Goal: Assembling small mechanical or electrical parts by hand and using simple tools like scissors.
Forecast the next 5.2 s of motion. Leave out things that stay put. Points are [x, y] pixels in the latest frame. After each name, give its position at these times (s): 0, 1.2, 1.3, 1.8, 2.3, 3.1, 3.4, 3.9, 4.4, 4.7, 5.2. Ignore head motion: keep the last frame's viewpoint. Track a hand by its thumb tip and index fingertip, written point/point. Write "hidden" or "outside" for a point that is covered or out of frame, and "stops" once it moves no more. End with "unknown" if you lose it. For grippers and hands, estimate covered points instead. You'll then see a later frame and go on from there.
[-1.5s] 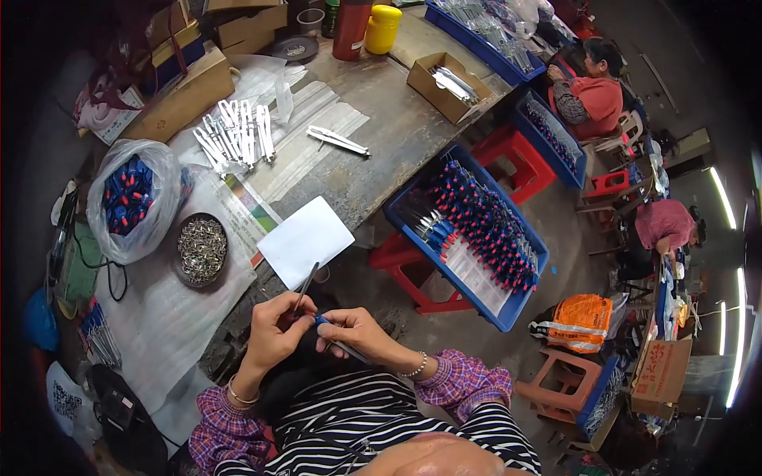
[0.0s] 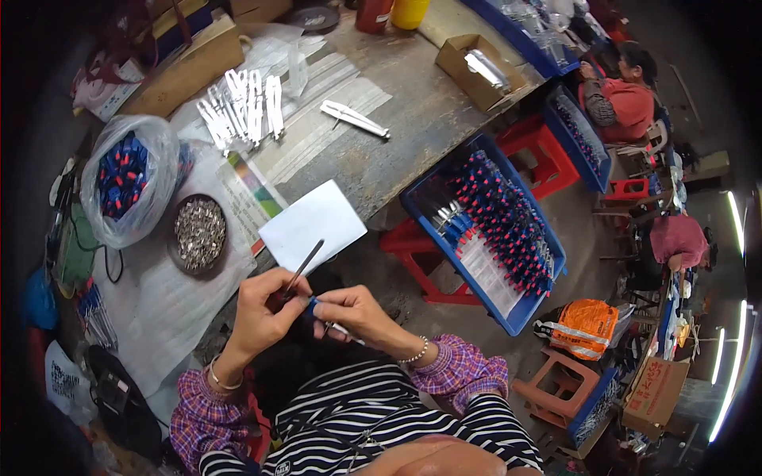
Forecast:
red-handled screwdriver: [294, 277] [249, 290] [266, 281] [283, 245] [215, 288] [270, 241] [271, 248] [295, 303] [308, 310] [305, 307] [306, 304]
metal compass with blue and red head: [329, 322] [326, 273] [325, 277] [327, 278] [322, 273] [326, 275] [327, 284] [328, 333] stops
left hand: [302, 298]/[300, 294] [294, 277]/[296, 273] [298, 277]/[304, 269] [308, 258]/[310, 247] [276, 263]/[274, 250] [295, 255]/[298, 246] [282, 275]/[285, 261] [298, 318]/[299, 310] [308, 326]/[306, 319] [307, 324]/[307, 316] [310, 320]/[311, 312]
right hand: [317, 310]/[310, 317] [324, 281]/[315, 286] [322, 282]/[314, 286] [323, 282]/[315, 286] [323, 281]/[316, 287] [325, 279]/[320, 287] [331, 290]/[322, 290] [325, 332]/[316, 325] [327, 334]/[318, 331] [327, 335]/[319, 330] [328, 328]/[321, 331]

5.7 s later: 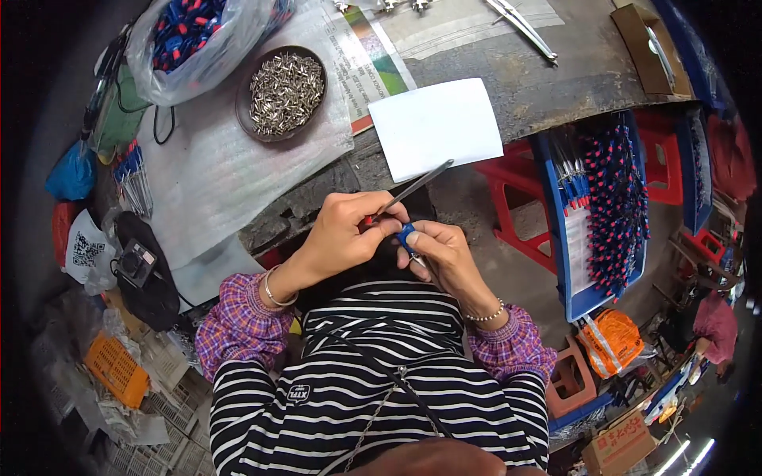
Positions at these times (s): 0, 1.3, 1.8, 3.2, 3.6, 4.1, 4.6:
red-handled screwdriver: [394, 201] [378, 82] [391, 110] [352, 186] [374, 154] [355, 186] [278, 188]
metal compass with blue and red head: [411, 250] [511, 178] [466, 202] [423, 197] stops
left hand: [393, 222]/[398, 215] [388, 118]/[390, 92] [388, 141]/[401, 115] [405, 188]/[416, 184] [414, 177]/[426, 169] [405, 182]/[420, 176] [262, 198]/[276, 186]
right hand: [411, 236]/[398, 238] [503, 175]/[506, 149] [461, 201]/[459, 176] [402, 198]/[392, 196] [402, 199]/[392, 194] [405, 195]/[394, 193] [413, 197]/[398, 192]

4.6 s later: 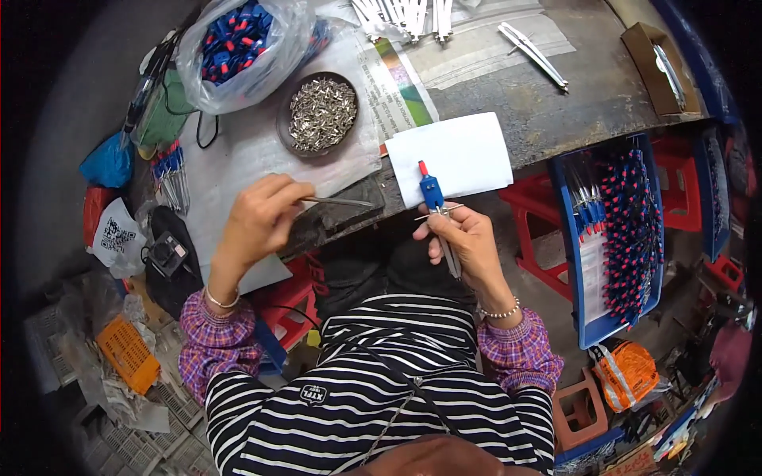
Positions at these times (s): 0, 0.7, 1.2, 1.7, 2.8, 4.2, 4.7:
red-handled screwdriver: [310, 199] [276, 192] stops
metal compass with blue and red head: [439, 214] [412, 291] [406, 307] [404, 308] [402, 282] [393, 273] [391, 279]
left hand: [294, 207]/[308, 196] [383, 296]/[395, 274] [392, 316]/[401, 296] [392, 317]/[402, 295] [381, 284]/[391, 263] [369, 270]/[373, 251] [373, 287]/[374, 265]
right hand: [432, 216]/[420, 211] [409, 293]/[401, 287] [400, 303]/[405, 314] [401, 303]/[403, 318] [404, 289]/[399, 270] [397, 287]/[393, 254] [403, 290]/[388, 262]

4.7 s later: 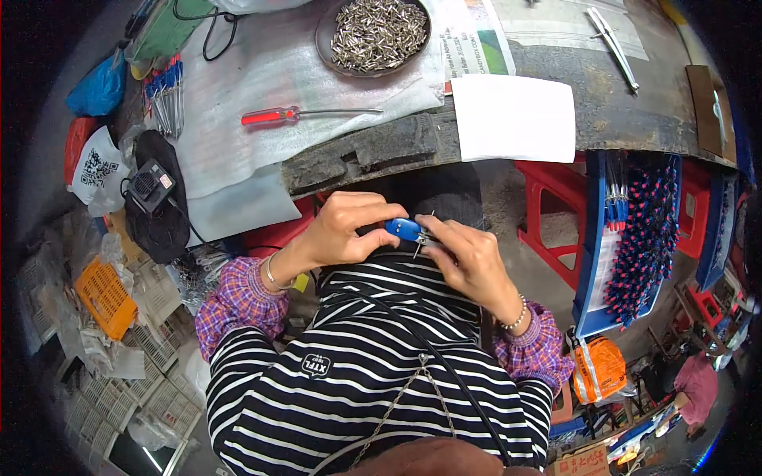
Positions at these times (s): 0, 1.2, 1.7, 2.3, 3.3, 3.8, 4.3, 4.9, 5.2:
red-handled screwdriver: [299, 113] [299, 113] [299, 113] [299, 113] [299, 113] [299, 113] [317, 108] [301, 119] [296, 118]
metal compass with blue and red head: [420, 236] [427, 246] [423, 213] [160, 91] [178, 93] [174, 94] stops
metal compass legs: [616, 49] [616, 49] [616, 49] [616, 49] [616, 49] [616, 49] [612, 51] [611, 86] [555, 165]
left hand: [397, 242]/[403, 216] [415, 256]/[427, 231] [409, 220]/[417, 193] [143, 86]/[147, 52] [164, 84]/[175, 60] [159, 74]/[163, 58] [320, 111]/[352, 96] [275, 125]/[294, 97] [266, 126]/[286, 97]
right hand: [430, 250]/[422, 216] [423, 244]/[420, 258] [422, 223]/[421, 201] [419, 223]/[427, 175] [439, 217]/[433, 191] [446, 222]/[439, 206] [622, 64]/[633, 57] [609, 100]/[614, 88] [549, 184]/[547, 169]

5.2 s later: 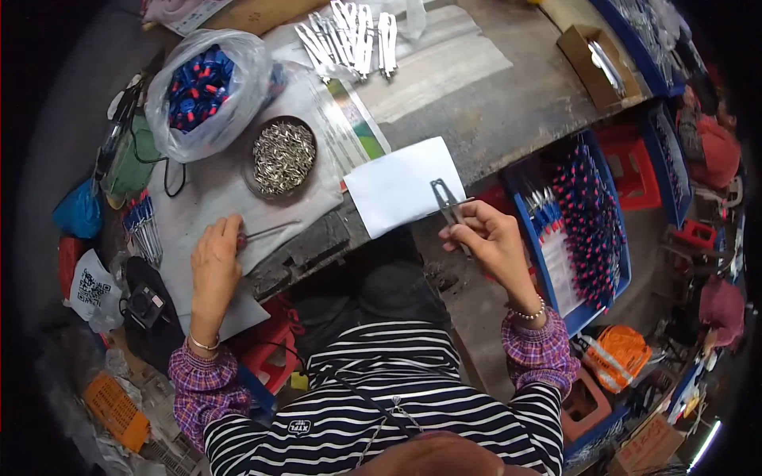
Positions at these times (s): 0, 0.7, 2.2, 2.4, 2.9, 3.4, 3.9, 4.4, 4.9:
red-handled screwdriver: [250, 238] [340, 196] [340, 238] [339, 236] [252, 196] [183, 163] [183, 82] [184, 97] [188, 120]
metal compass legs: [451, 212] [404, 234] [382, 294] [383, 290] [390, 292] [311, 177] [237, 92] [284, 83] [297, 69]
left hand: [227, 250]/[237, 224] [358, 208]/[361, 200] [359, 272]/[361, 269] [357, 267]/[360, 261] [242, 164]/[246, 151] [191, 162]/[191, 152] [194, 91]/[184, 65] [195, 110]/[184, 91] [184, 130]/[185, 115]
right hand: [455, 229]/[452, 217] [414, 251]/[418, 246] [382, 299]/[367, 296] [381, 295]/[368, 294] [395, 295]/[391, 304] [330, 183]/[336, 179] [245, 99]/[243, 92] [284, 89]/[275, 90] [289, 66]/[285, 74]

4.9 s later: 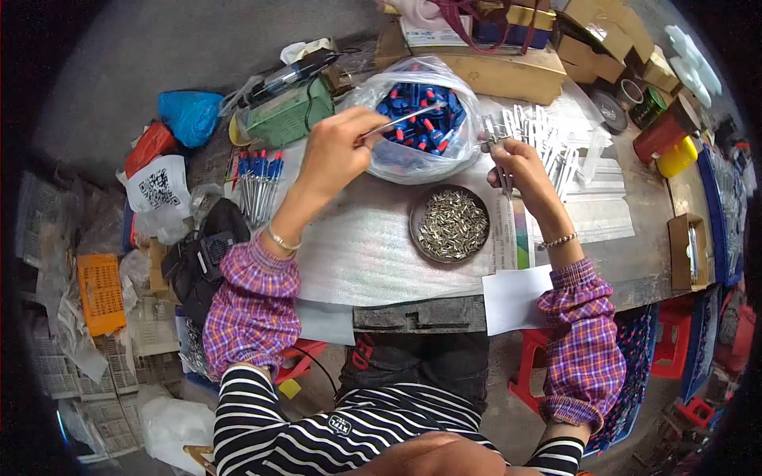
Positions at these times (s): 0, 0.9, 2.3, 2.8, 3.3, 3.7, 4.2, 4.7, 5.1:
red-handled screwdriver: [383, 127] [406, 179] hidden [459, 352] [438, 334] [437, 336] [434, 341] [433, 342] [427, 338]
metal compass legs: [497, 152] [510, 334] [457, 364] [462, 375] [448, 365] stops
blue plastic head with red tip: hidden [440, 215] [445, 345] [450, 359] [438, 348] stops
left hand: [379, 135]/[387, 123] [437, 211]/[440, 198] [437, 357]/[457, 339] [439, 373]/[449, 358] [427, 356]/[444, 339] [428, 362]/[442, 343] stops
right hand: [493, 145]/[481, 147] [509, 328]/[503, 334] [455, 368]/[446, 374] [460, 374]/[453, 381] [446, 367]/[437, 374] stops

